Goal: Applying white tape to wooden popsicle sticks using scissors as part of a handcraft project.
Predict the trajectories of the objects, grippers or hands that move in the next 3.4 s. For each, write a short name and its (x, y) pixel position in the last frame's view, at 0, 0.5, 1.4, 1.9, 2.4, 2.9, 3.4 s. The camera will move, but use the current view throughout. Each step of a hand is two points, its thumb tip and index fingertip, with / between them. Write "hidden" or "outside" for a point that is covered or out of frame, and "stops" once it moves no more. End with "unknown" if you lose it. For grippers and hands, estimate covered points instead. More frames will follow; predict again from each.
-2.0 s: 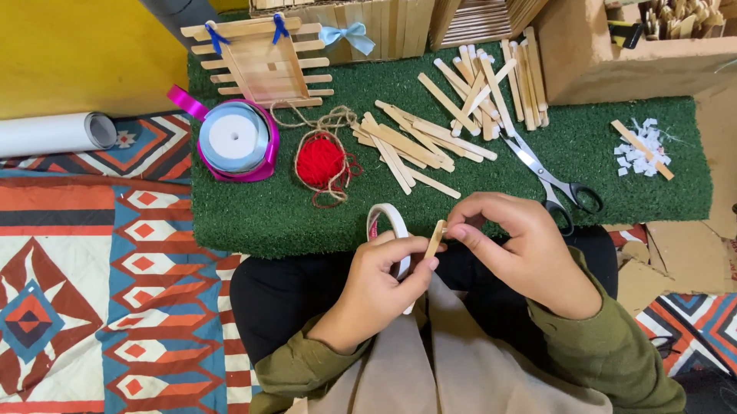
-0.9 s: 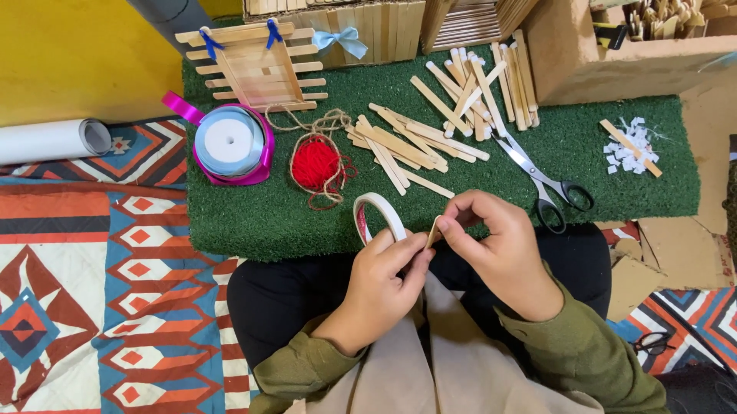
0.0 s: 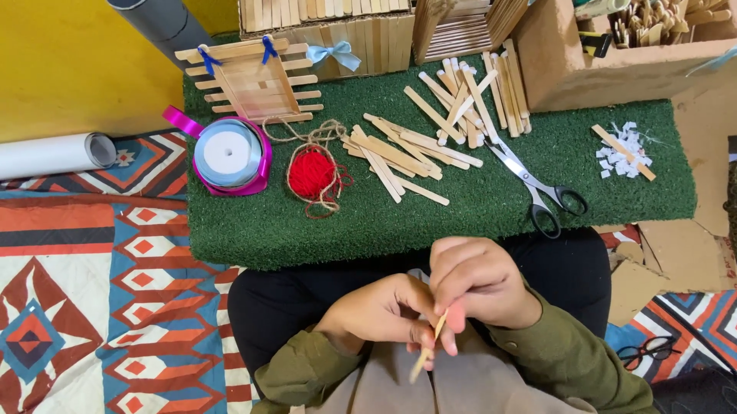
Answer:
white tape roll: (370, 232) (368, 234) (328, 215) (327, 214) (326, 215) (329, 214) (330, 210)
wooden popsicle stick: (428, 346) (392, 233) (364, 174) (366, 182) stops
wooden popsicle stick: hidden hidden hidden hidden hidden (415, 176) (423, 205)
pale wooden popsicle stick: hidden hidden hidden (385, 154) (415, 167) (426, 171) (426, 171)
left hand: (434, 340)/(442, 343) (399, 259)/(390, 207) (337, 234)/(318, 192) (336, 234)/(316, 190) (327, 229)/(330, 193) (331, 227)/(335, 188) (338, 222)/(337, 185)
right hand: (440, 306)/(439, 308) (422, 249)/(421, 231) (418, 170)/(407, 158) (413, 189)/(419, 176) (430, 198)/(433, 172) (447, 191)/(447, 186) (473, 186)/(466, 194)

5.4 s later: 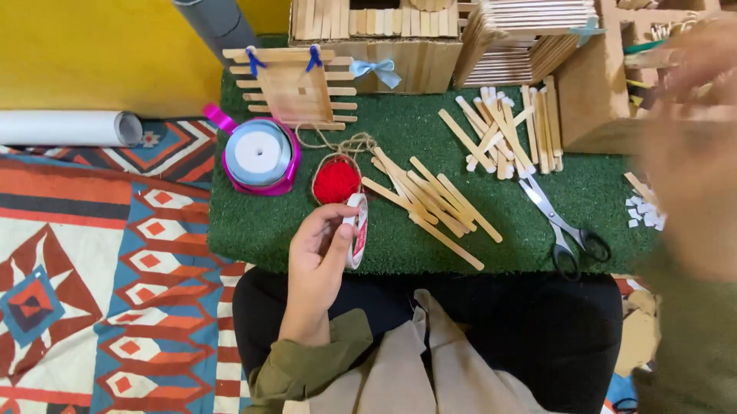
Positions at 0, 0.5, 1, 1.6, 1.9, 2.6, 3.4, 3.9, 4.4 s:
white tape roll: (356, 230) (352, 230) (354, 228) (388, 237) (393, 236) (392, 239) (388, 244) (392, 248) (398, 246)
black-handled scissors: (554, 219) (554, 219) (560, 222) (567, 225) (565, 231) (483, 264) (443, 267) (446, 267) (480, 235)
pale wooden popsicle stick: (441, 189) (424, 176) (456, 190) (466, 199) stops
left hand: (350, 224)/(358, 210) (345, 225)/(353, 209) (348, 228)/(351, 208) (386, 249)/(382, 214) (388, 248)/(387, 223) (393, 262)/(394, 240) (401, 283)/(410, 259) (404, 285)/(412, 265) (400, 284)/(404, 244)
right hand: (661, 89)/(659, 82) (431, 218)/(427, 203) (486, 233)/(479, 214) (573, 254)/(585, 235) (581, 276)/(598, 238) (502, 317)/(493, 252) (478, 304)/(455, 263) (491, 280)/(466, 260) (477, 286)/(493, 215)

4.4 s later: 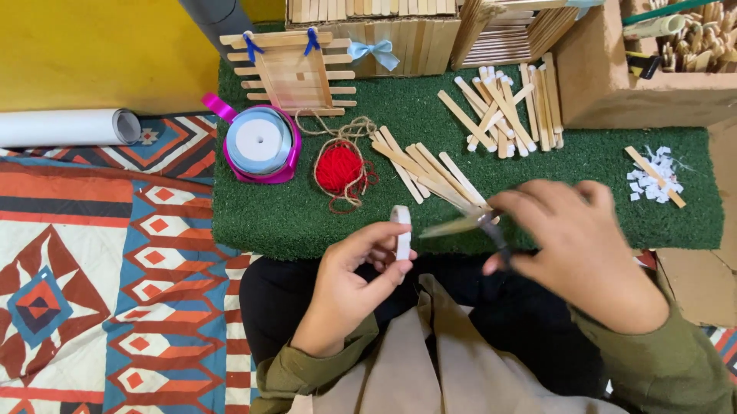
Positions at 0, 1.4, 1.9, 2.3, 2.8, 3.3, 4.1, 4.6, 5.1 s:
white tape roll: (401, 233) (465, 290) (471, 297) (302, 212) (296, 201) stops
black-handled scissors: (483, 219) (586, 188) stops
wooden popsicle stick: hidden (453, 178) (453, 178) (456, 181) (455, 195) (405, 236) (406, 247) (436, 246) (409, 232)
left hand: (405, 271)/(407, 231) (463, 312)/(478, 258) (471, 342)/(470, 242) (331, 225)/(267, 183) (425, 242)/(412, 210) (430, 232)/(437, 229) (436, 240)/(440, 237) (449, 258)/(453, 255) (450, 248)/(436, 210)
right hand: (482, 271)/(495, 200) (470, 259)/(483, 252) (473, 260)/(481, 252) (481, 218)/(491, 197) (487, 217)/(494, 218) (464, 238)/(466, 242) (456, 236)/(463, 242) (462, 286)/(459, 282) (460, 251)/(461, 244)

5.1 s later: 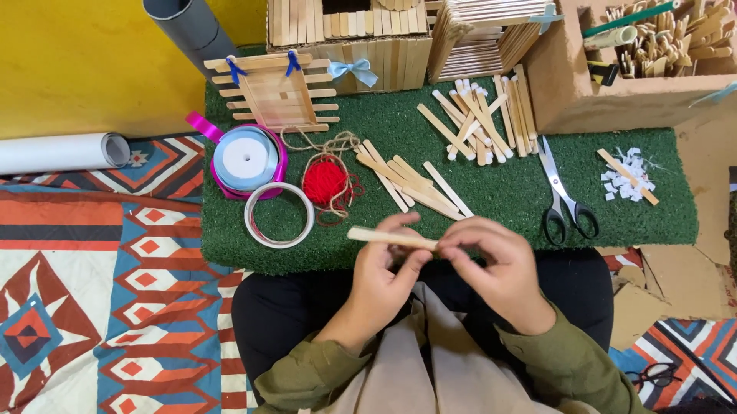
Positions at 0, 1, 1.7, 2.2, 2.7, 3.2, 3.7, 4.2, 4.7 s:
white tape roll: (279, 215) (298, 213) (376, 225) (374, 238) (393, 249) (399, 245) (397, 239) (416, 241) (463, 291)
black-handled scissors: (557, 187) (557, 187) (560, 191) (598, 236) (441, 258) (441, 263) (546, 197) (562, 193) (557, 187)
wooden popsicle stick: (394, 239) (472, 185) stops
left hand: (432, 253)/(418, 216) (320, 242)/(304, 221) (376, 248)/(361, 217) (375, 246)/(373, 226) (395, 270)/(395, 243) (405, 278)/(410, 260) (393, 269)/(375, 222) (412, 277)/(401, 228) (455, 320)/(461, 256)
right hand: (442, 255)/(442, 248) (479, 226)/(476, 214) (569, 240)/(578, 203) (617, 283)/(600, 222) (465, 300)/(453, 259) (484, 274)/(460, 263) (541, 240)/(582, 203) (569, 235)/(574, 211) (463, 269)/(468, 258)

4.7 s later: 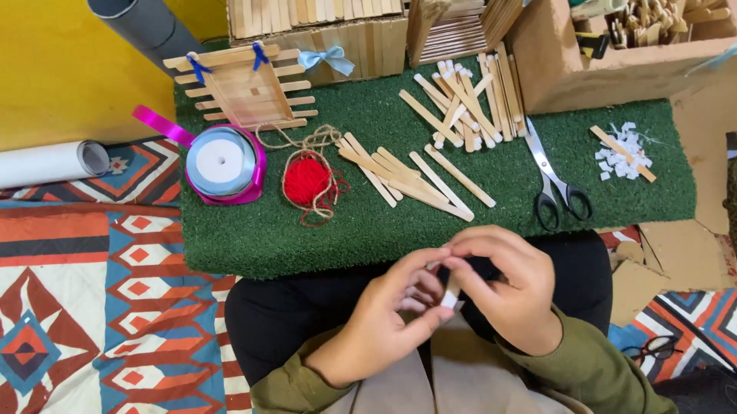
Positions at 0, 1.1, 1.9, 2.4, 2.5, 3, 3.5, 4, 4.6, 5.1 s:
white tape roll: (449, 290) (270, 222) (270, 222) (270, 222) (270, 222) (270, 222) (270, 222) (270, 220) (238, 209) (201, 226)
wooden popsicle stick: (430, 199) (433, 189) (376, 213) (404, 213) (404, 212) (421, 239) (464, 241) (501, 194) (495, 181) (493, 175)
left hand: (443, 319)/(446, 251) (362, 219)/(330, 192) (399, 222)/(399, 219) (410, 234)/(410, 227) (412, 234)/(411, 228) (424, 263)/(434, 262) (427, 252)/(437, 251) (330, 221)/(292, 200) (252, 219)/(203, 185) (184, 250)/(132, 234)
right hand: (449, 266)/(453, 253) (466, 220)/(479, 210) (425, 230)/(428, 226) (426, 242)/(426, 245) (427, 241)/(427, 244) (418, 288)/(435, 256) (450, 258)/(443, 224) (489, 195)/(495, 189) (507, 186)/(501, 178) (524, 185)/(501, 173)

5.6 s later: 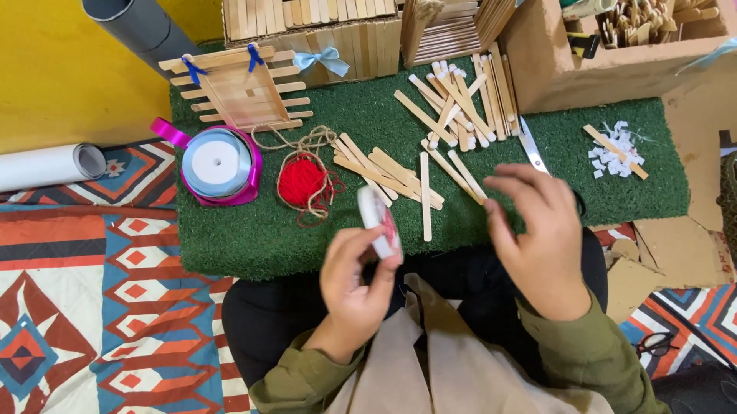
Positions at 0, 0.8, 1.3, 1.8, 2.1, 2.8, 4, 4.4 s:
white tape roll: (378, 224) (347, 236) (371, 247) (389, 271) (394, 274) (384, 264) (357, 254) (277, 224)
black-handled scissors: (537, 161) (545, 183) (504, 246) (432, 265) (438, 270) (566, 172) (551, 174) (551, 174)
left hand: (396, 255)/(383, 230) (352, 241)/(347, 223) (373, 257)/(369, 231) (398, 286)/(404, 263) (402, 292)/(408, 269) (386, 275)/(377, 224) (378, 279)/(344, 254) (339, 205)/(270, 182)
right hand: (491, 206)/(489, 181) (558, 222)/(570, 184) (528, 289)/(504, 244) (469, 301)/(449, 263) (485, 285)/(458, 271) (542, 206)/(587, 193) (433, 238)/(445, 198) (445, 222)/(462, 198)

